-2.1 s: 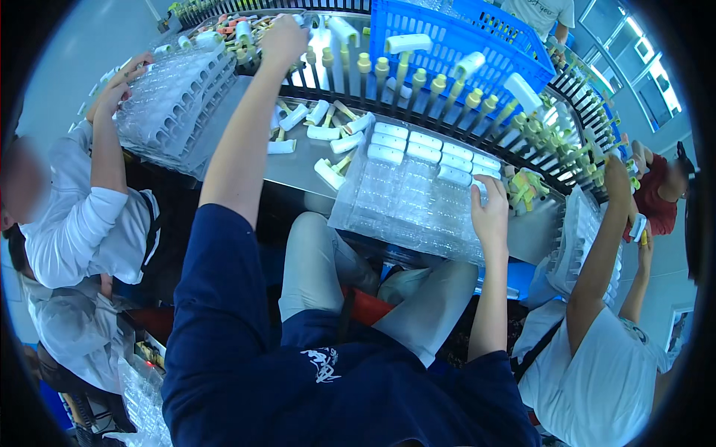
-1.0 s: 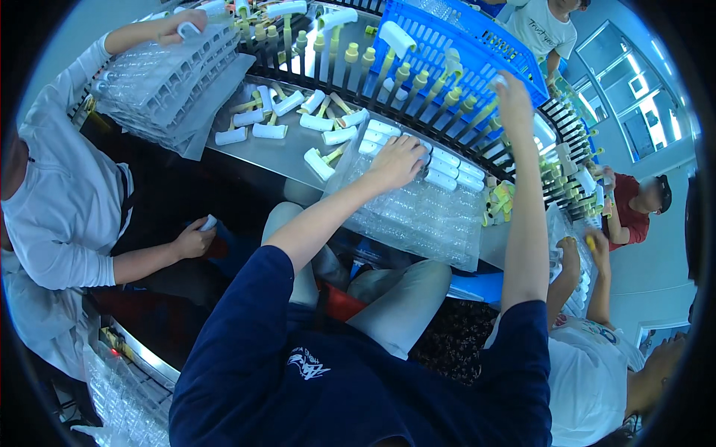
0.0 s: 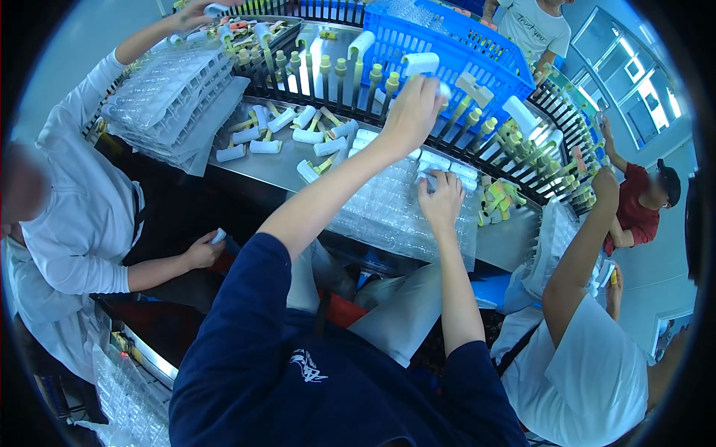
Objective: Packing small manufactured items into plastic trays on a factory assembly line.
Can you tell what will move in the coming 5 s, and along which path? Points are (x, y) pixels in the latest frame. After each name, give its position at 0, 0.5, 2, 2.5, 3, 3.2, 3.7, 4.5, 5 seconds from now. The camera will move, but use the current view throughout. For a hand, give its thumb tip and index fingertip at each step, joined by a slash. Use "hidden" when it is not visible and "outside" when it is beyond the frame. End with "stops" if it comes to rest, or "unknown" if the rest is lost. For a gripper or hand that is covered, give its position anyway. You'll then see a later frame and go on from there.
white plastic shell: (442, 92) hidden (327, 40) (327, 40) (327, 40) (327, 40) (327, 40) (327, 40) hidden
white plastic shell: (427, 180) (426, 177) (448, 76) (448, 76) hidden hidden hidden hidden hidden
white plastic shell: (361, 158) (361, 158) (374, 149) (414, 112) (454, 59) (440, 57) (368, 44) (305, 34) (305, 34)
white plastic shell: (430, 169) (430, 169) (430, 169) (430, 170) (428, 170) (430, 168) (473, 106) (477, 88) (477, 88)
white plastic shell: (362, 144) (362, 144) (362, 144) (362, 144) (362, 144) (362, 144) (362, 144) (370, 141) (392, 129)
left hand: (443, 102)/(438, 89) (416, 58)/(416, 53) (372, 162)/(377, 153) (410, 122)/(409, 102) (451, 67)/(438, 67) (428, 67)/(425, 62) (370, 58)/(368, 40) (367, 146)/(369, 139) (385, 131)/(384, 122)
right hand: (424, 182)/(433, 176) (417, 182)/(429, 174) (386, 83)/(394, 45) (430, 171)/(436, 162) (424, 171)/(434, 163) (426, 169)/(435, 162) (472, 114)/(486, 102) (381, 111)/(389, 85) (394, 147)/(401, 139)

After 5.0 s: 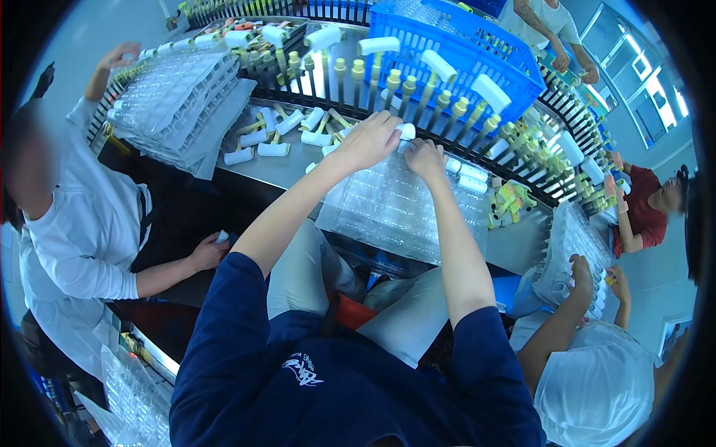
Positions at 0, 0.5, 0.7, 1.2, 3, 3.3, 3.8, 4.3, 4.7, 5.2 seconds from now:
white plastic shell: (405, 132) (494, 78) (480, 79) (417, 59) (299, 37) (299, 37) hidden hidden hidden hidden
white plastic shell: (411, 146) (434, 133) (452, 135) (530, 139) (468, 78) (468, 78) (468, 78) (468, 78) hidden hidden
white plastic shell: (451, 164) (451, 164) (451, 164) (451, 164) (465, 150) (490, 79) (436, 54) (376, 43) (304, 44) (304, 44)
white plastic shell: (472, 186) (472, 186) (472, 186) (472, 186) (469, 181) (466, 181) (467, 181) (480, 166) (549, 124) hidden
left hand: (398, 134)/(397, 125) (491, 85)/(488, 70) (473, 85)/(470, 75) (415, 67)/(412, 50) (457, 158)/(463, 142) (483, 83)/(478, 74) (436, 65)/(427, 56) (363, 61)/(375, 34) (379, 144)/(380, 123) (399, 172)/(396, 153)
right hand: (407, 150)/(414, 142) (433, 135)/(437, 134) (457, 140)/(455, 140) (534, 150)/(530, 146) (462, 181)/(475, 172) (460, 185)/(471, 179) (459, 183)/(476, 177) (474, 165)/(489, 169) (546, 113)/(548, 127) (461, 76)/(478, 65)

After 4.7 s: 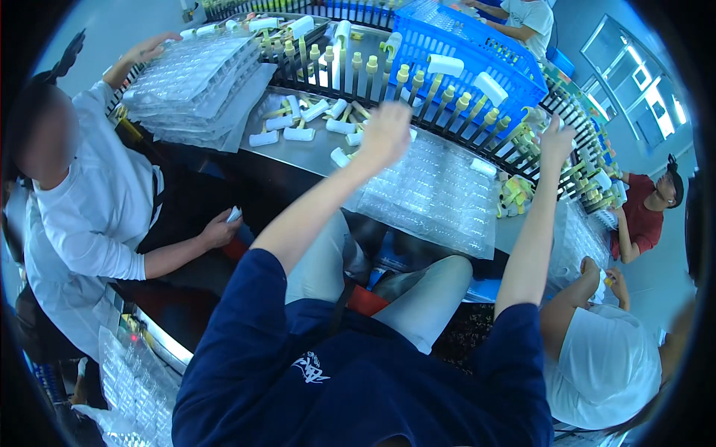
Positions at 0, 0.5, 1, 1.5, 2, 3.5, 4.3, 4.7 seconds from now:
white plastic shell: (409, 133) (409, 133) (410, 131) (409, 133) (417, 126) (422, 125) (481, 70) (454, 39)
white plastic shell: (483, 168) (483, 168) (479, 165) (479, 164) (480, 163) (474, 66) (413, 43) (381, 34)
left hand: (405, 131)/(407, 112) (421, 160)/(418, 141) (415, 135)/(410, 128) (412, 140)/(407, 130) (420, 133)/(415, 122) (429, 135)/(420, 126) (474, 70)/(489, 67) (460, 46)/(453, 31)
right hand: (555, 113)/(556, 127) (481, 76)/(496, 67) (470, 163)/(484, 162) (473, 163)/(486, 162) (474, 163)/(488, 162) (475, 74)/(479, 61) (460, 167)/(464, 162) (458, 169)/(460, 165)

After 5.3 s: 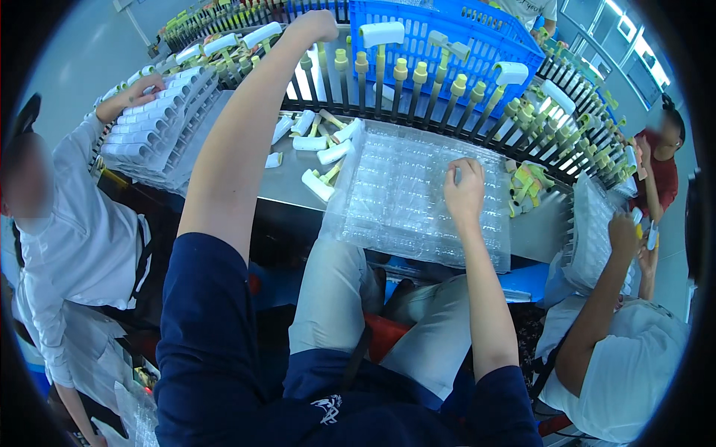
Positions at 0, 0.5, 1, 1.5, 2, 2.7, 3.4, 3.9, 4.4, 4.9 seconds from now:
clear plastic tray: (418, 194) (418, 194) (418, 194) (439, 185) (472, 190) outside hidden hidden hidden hidden
white plastic shell: (366, 22) (311, 36) (311, 36) hidden hidden hidden hidden hidden hidden hidden
left hand: (325, 32)/(324, 27) (309, 102)/(299, 81) (319, 291)/(319, 283) (276, 313)/(275, 308) (288, 248)/(287, 242) (447, 239)/(479, 218) (443, 236)/(471, 215) (442, 242)/(468, 219) (429, 228)/(457, 202) (439, 231)/(464, 208)
right hand: (453, 171)/(453, 168) (470, 183)/(477, 171) (507, 247)/(499, 244) (541, 226)/(532, 216) (607, 261)/(595, 235) unknown

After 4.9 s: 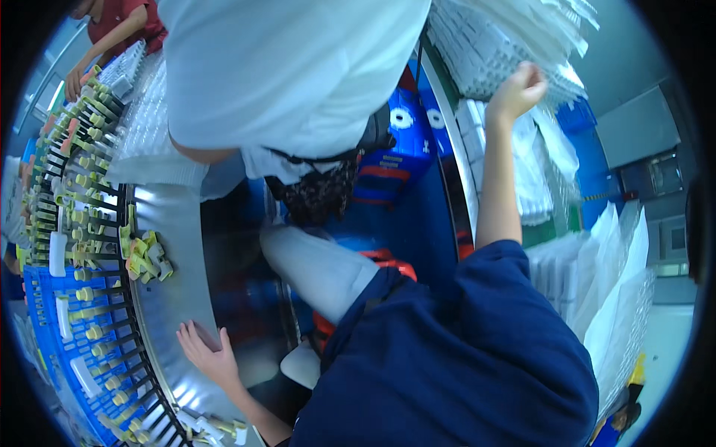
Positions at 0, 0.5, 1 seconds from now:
left hand: (219, 333)/(189, 323) (223, 326)/(192, 320) (207, 318)/(183, 310)
right hand: (525, 66)/(529, 66) (481, 219)/(502, 201) (466, 229)/(501, 221)

